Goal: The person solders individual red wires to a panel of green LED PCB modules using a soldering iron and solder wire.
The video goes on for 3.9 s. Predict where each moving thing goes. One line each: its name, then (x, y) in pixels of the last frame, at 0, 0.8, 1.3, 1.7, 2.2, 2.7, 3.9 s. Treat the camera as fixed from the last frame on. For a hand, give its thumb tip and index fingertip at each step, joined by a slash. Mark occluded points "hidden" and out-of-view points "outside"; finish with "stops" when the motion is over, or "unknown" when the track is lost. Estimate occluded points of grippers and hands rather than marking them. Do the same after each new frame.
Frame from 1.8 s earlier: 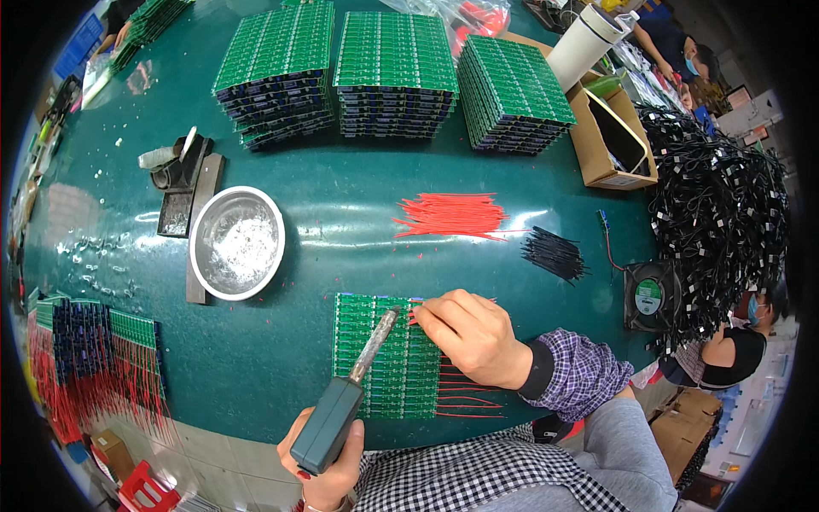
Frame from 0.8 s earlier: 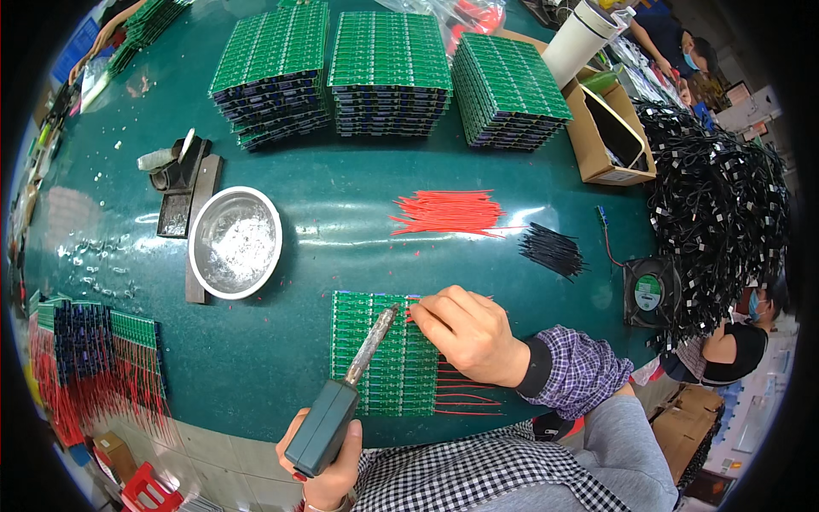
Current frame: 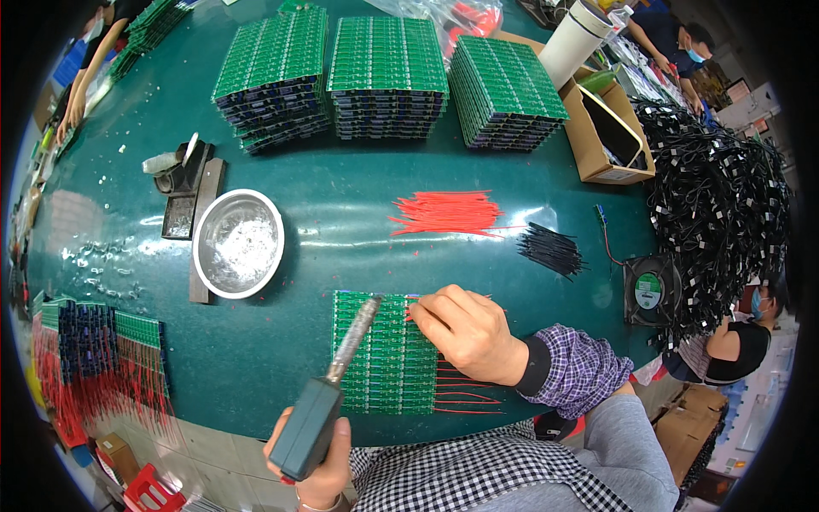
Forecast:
soldering iron gun with dark green body: (315, 412) (263, 383) (296, 382) (307, 392) (307, 415) (323, 424) (321, 426)
small bunch of red wires: (415, 312) (412, 315) (414, 314) (414, 332) stops
left hand: (342, 426)/(307, 406) (299, 391)/(274, 385) (334, 400)/(308, 382) (348, 413)/(322, 392) (336, 429)/(301, 407) (341, 436)/(314, 419) (337, 435)/(313, 423)
right hand: (426, 323)/(422, 308) (422, 328)/(416, 316) (424, 327)/(418, 314) (429, 341)/(417, 327) (428, 338)/(420, 322) (428, 341)/(422, 324) (427, 345)/(422, 329)

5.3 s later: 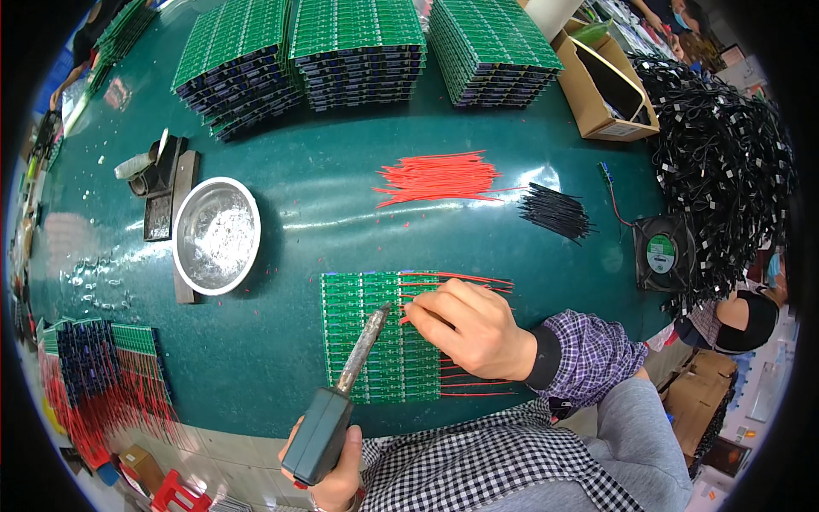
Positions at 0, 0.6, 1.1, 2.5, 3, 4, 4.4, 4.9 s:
soldering iron gun with dark green body: (326, 421) (328, 420) (321, 426) (324, 431) (332, 423) (330, 425) (332, 423) (173, 500)
left hand: (343, 430)/(311, 416) (343, 429)/(318, 420) (342, 434)/(311, 419) (350, 437)/(326, 425) (356, 436)/(327, 421) (354, 436)/(333, 428) (355, 434)/(335, 427) (217, 475)/(178, 460)

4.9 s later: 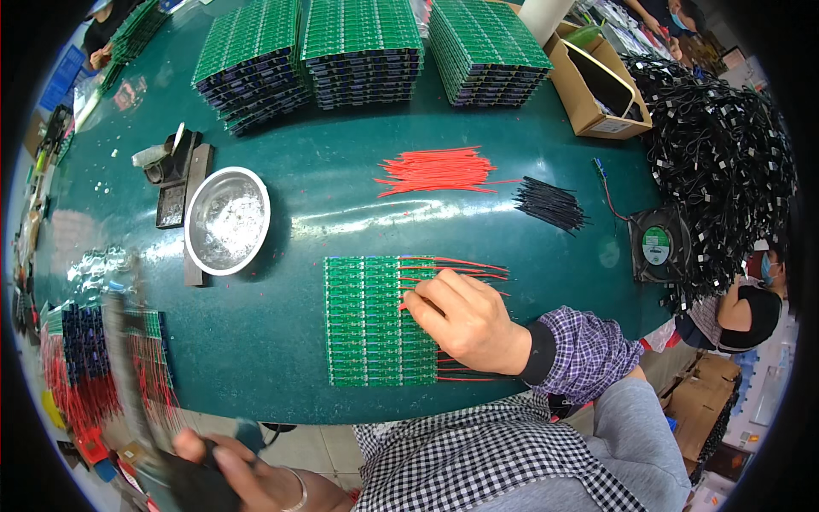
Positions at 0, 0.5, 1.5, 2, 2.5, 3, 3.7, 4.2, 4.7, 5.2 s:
soldering iron gun with dark green body: (164, 471) (277, 403) (333, 417) (339, 414) (329, 421) (330, 421) (340, 422) (333, 429) (331, 428) (340, 428)
small bunch of red wires: (406, 303) (406, 303) (405, 311) (407, 311) (405, 312) (405, 320) (404, 321) (403, 321) (405, 328) (405, 328)
left hand: (211, 449)/(174, 432) (308, 415)/(271, 395) (358, 429)/(332, 410) (357, 427)/(342, 420) (355, 431)/(331, 414) (356, 433)/(328, 414) (359, 434)/(342, 424) (355, 437)/(335, 423) (358, 437)/(332, 422) (365, 436)/(336, 426)
right hand: (422, 309)/(420, 300) (423, 310)/(420, 298) (426, 325)/(417, 308) (426, 327)/(413, 308) (428, 326)/(414, 307) (426, 334)/(414, 316) (425, 336)/(414, 319) (427, 336)/(415, 318) (427, 345)/(413, 327) (427, 345)/(412, 324)

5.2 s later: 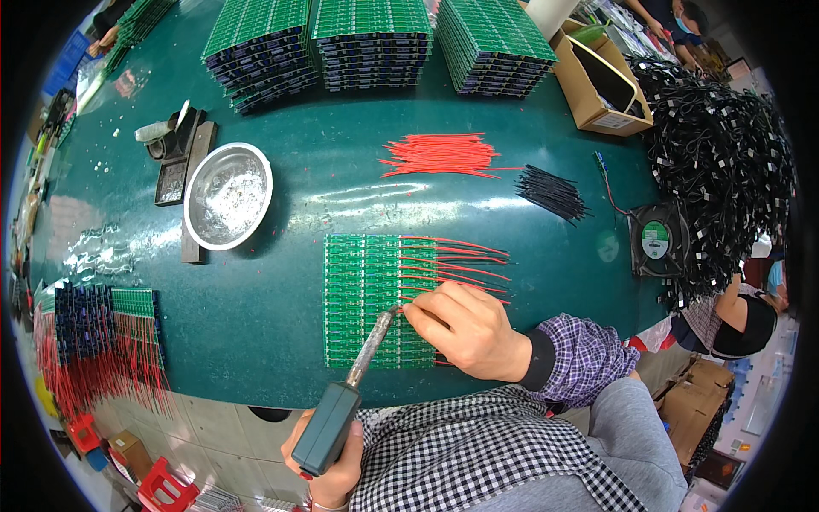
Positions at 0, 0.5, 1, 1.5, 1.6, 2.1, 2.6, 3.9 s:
left hand: (360, 423)/(330, 412) (348, 428)/(330, 417) (352, 428)/(328, 414) (353, 432)/(336, 421) (353, 433)/(336, 421) (353, 435)/(339, 425) stops
right hand: (426, 329)/(412, 307) (426, 329)/(414, 307) (426, 331)/(416, 313) (425, 335)/(416, 319) (426, 335)/(417, 319) (425, 333)/(418, 318) (425, 333)/(416, 317) (427, 342)/(418, 327)

